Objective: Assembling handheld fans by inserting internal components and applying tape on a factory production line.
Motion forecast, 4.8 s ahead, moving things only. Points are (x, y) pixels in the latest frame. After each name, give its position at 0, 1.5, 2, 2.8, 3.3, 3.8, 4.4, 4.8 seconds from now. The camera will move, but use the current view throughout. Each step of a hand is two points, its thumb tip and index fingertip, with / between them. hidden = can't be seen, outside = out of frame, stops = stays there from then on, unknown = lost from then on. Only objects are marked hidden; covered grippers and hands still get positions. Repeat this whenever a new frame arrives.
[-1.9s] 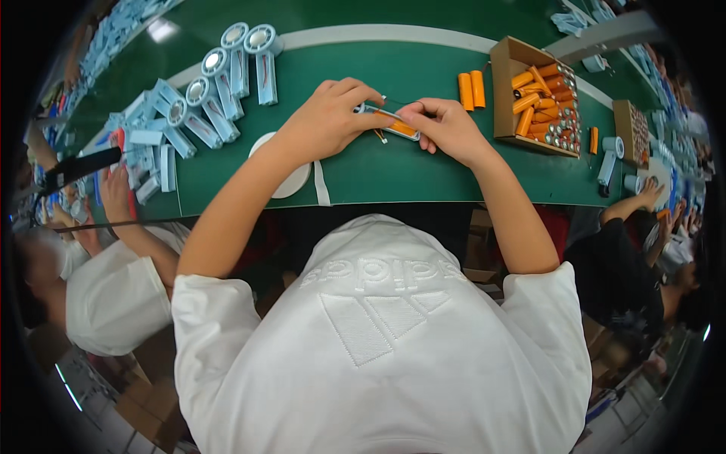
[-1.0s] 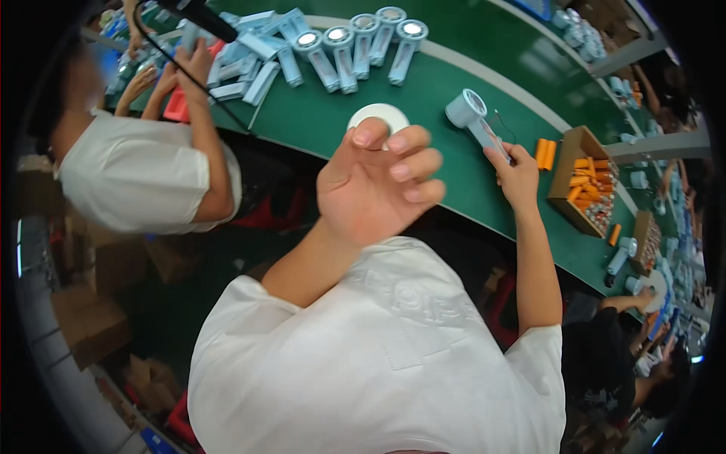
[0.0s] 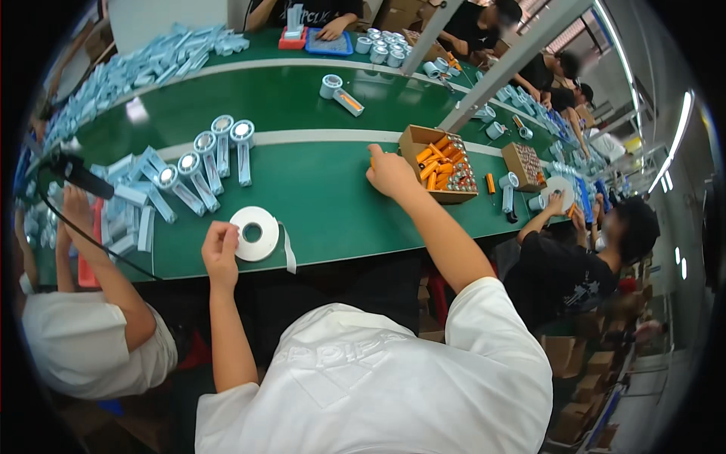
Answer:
orange battery: (373, 162) (339, 272) (331, 270) (323, 277) (335, 268) (329, 258) (326, 259) (334, 260)
left hand: (234, 229)/(237, 229) (329, 281)/(336, 275) (330, 285)/(331, 267) (322, 291)/(323, 280) (341, 283)/(339, 270) (340, 272)/(334, 253) (334, 277)/(330, 258) (336, 277)/(337, 254)
right hand: (379, 170)/(379, 154) (390, 254)/(372, 227) (391, 272)/(362, 244) (617, 209)/(585, 97) (573, 136)/(542, 76) (339, 277)/(330, 226) (352, 258)/(340, 236) (340, 284)/(333, 257)

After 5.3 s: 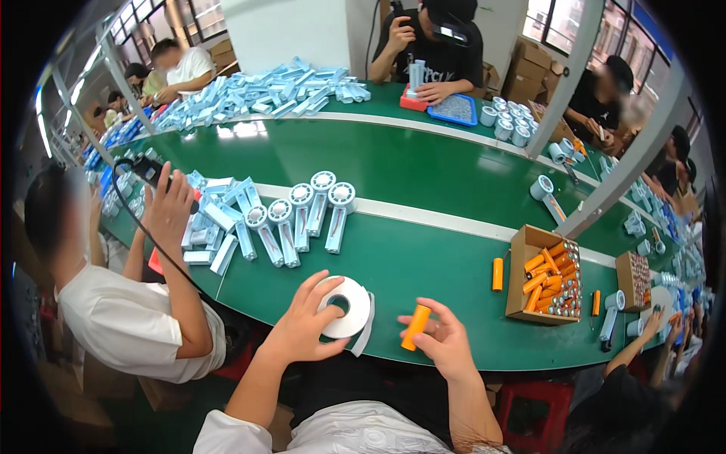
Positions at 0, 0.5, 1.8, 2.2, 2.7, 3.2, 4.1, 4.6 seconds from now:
light blue handheld fan: (338, 215) (338, 215) (338, 215) (338, 215) (338, 215) (338, 215) (380, 239) (418, 305)
white tape roll: (340, 306) (351, 294) (384, 324) (384, 323) (395, 337) (326, 308) stops
orange battery: (416, 327) (407, 327) (428, 315) (429, 298) (427, 324) (476, 305) (462, 317) (451, 327)
left hand: (343, 335)/(341, 315) (372, 325)/(352, 304) (392, 355)/(388, 335) (401, 352)/(391, 331) (405, 373)/(400, 354) (332, 306)/(324, 289) (360, 238)/(366, 236) (403, 301)/(406, 303)
right hand: (412, 339)/(419, 299) (401, 342)/(405, 297) (423, 334)/(422, 292) (418, 313)/(440, 273) (417, 320)/(439, 311) (465, 315)/(485, 287) (448, 330)/(468, 299) (444, 328)/(461, 323)

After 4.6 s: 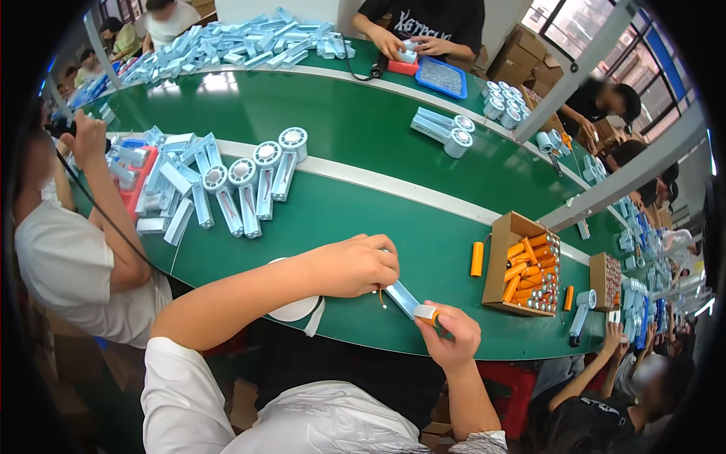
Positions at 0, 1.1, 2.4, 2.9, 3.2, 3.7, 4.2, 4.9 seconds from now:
light blue handheld fan: (392, 289) (385, 285) (376, 291) (371, 288) (367, 287) (370, 294) (392, 286) (439, 248)
orange battery: (428, 316) (384, 297) (367, 297) (367, 300) (367, 302) (367, 305) (396, 291) (449, 254)
left hand: (375, 282)/(377, 285) (378, 286)/(381, 285) (379, 285)/(382, 285) (379, 285)/(380, 285) (377, 285)/(381, 285) (381, 285)/(385, 286) (379, 284)/(392, 287) (383, 232)/(387, 228)
right hand: (419, 315)/(441, 314) (400, 298)/(400, 283) (407, 297)/(404, 286) (400, 295)/(399, 285) (400, 304)/(397, 285) (420, 303)/(415, 268) (408, 303)/(404, 287) (437, 293)/(449, 275)

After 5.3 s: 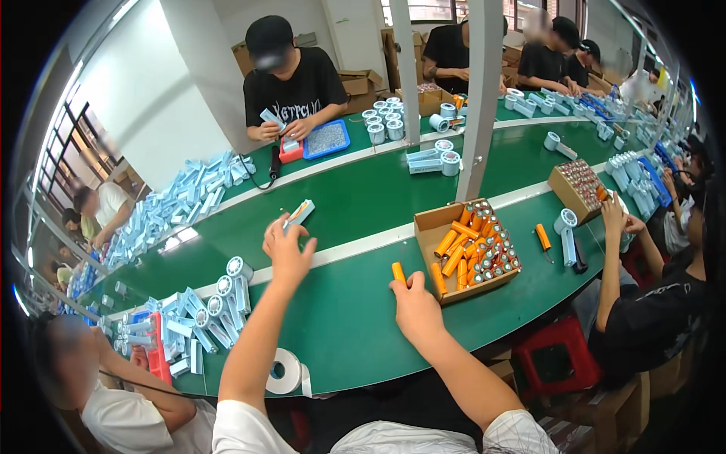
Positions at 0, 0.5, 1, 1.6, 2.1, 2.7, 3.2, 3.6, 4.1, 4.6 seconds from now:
light blue handheld fan: (295, 218) (250, 256) stops
white tape roll: (280, 371) (280, 371) (280, 371) (280, 371) (280, 371) (280, 371) (296, 370) (285, 354) (296, 370) (309, 374)
orange battery: (299, 210) (258, 245) stops
orange battery: (399, 275) (366, 333) (345, 367) (346, 379) (344, 383) (374, 371) (328, 363) (324, 378) (338, 363) (323, 366)
left hand: (308, 248)/(302, 241) (367, 337)/(370, 322) (357, 379)/(346, 360) (358, 388)/(351, 370) (357, 392)/(352, 372) (305, 394)/(297, 373) (313, 390)/(295, 376) (316, 375)/(290, 364) (315, 388)/(294, 375) (325, 394)/(308, 379)
right hand: (405, 298)/(399, 286) (386, 353)/(378, 333) (358, 369)/(353, 342) (366, 370)/(348, 342) (369, 393)/(341, 370) (380, 385)/(368, 352) (340, 369)/(325, 334) (333, 389)/(318, 357) (347, 370)/(334, 337) (336, 377)/(316, 348)

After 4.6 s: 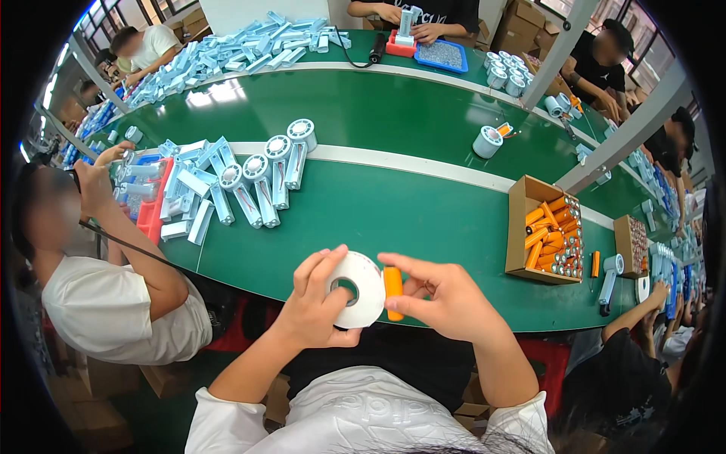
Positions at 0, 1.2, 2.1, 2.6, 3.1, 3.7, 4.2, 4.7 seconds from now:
light blue handheld fan: (298, 151) (298, 151) (298, 151) (378, 229) (404, 243) (416, 267) (417, 267) (406, 264)
white tape roll: (349, 291) (378, 279) (324, 276) stops
orange battery: (394, 293) (409, 263) (473, 264) (489, 265) (486, 267) (466, 284) (441, 283) (432, 279)
left hand: (357, 319)/(349, 296) (389, 301)/(387, 286) (307, 188)/(302, 183) (402, 266)/(401, 265) (379, 247)/(379, 240) (400, 265)/(401, 263) (404, 269)/(404, 268) (401, 270)/(405, 269)
right hand: (395, 309)/(384, 265) (400, 260)/(421, 246) (472, 267)/(487, 237) (490, 265)/(497, 243) (479, 270)/(493, 246) (447, 288)/(478, 287) (441, 286)/(450, 286) (431, 287)/(422, 264)

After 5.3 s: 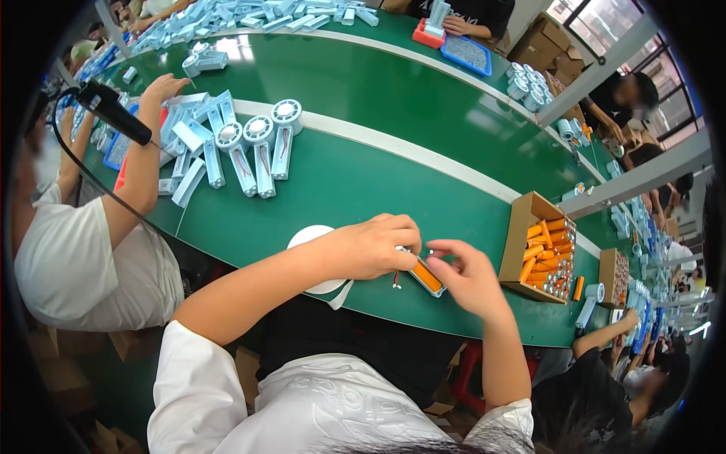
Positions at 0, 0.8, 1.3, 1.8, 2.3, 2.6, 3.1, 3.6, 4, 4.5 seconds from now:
light blue handheld fan: (419, 268) (411, 254) (409, 276) (462, 242) (425, 90) (455, 107) stops
orange battery: (427, 277) (424, 280) (422, 283) (482, 247) (436, 87) (467, 97) stops
orange battery: hidden hidden hidden hidden (519, 253) (560, 249) (403, 317) (389, 326) (390, 328) (442, 306)
left hand: (401, 267)/(400, 267) (397, 266)/(392, 263) (382, 280)/(373, 281) (412, 236)/(409, 234) (419, 125)/(420, 107) (413, 284)/(421, 270) (411, 330)/(419, 309) (394, 340)/(401, 319) (396, 341)/(407, 319) (298, 291)/(311, 265)
right hand: (431, 273)/(433, 252) (411, 259)/(415, 261) (417, 294)/(412, 278) (450, 278)/(451, 250) (520, 264)/(534, 236) (545, 269)/(576, 226) (424, 327)/(455, 277) (435, 349)/(423, 292) (385, 351)/(386, 319) (425, 316)/(443, 275)

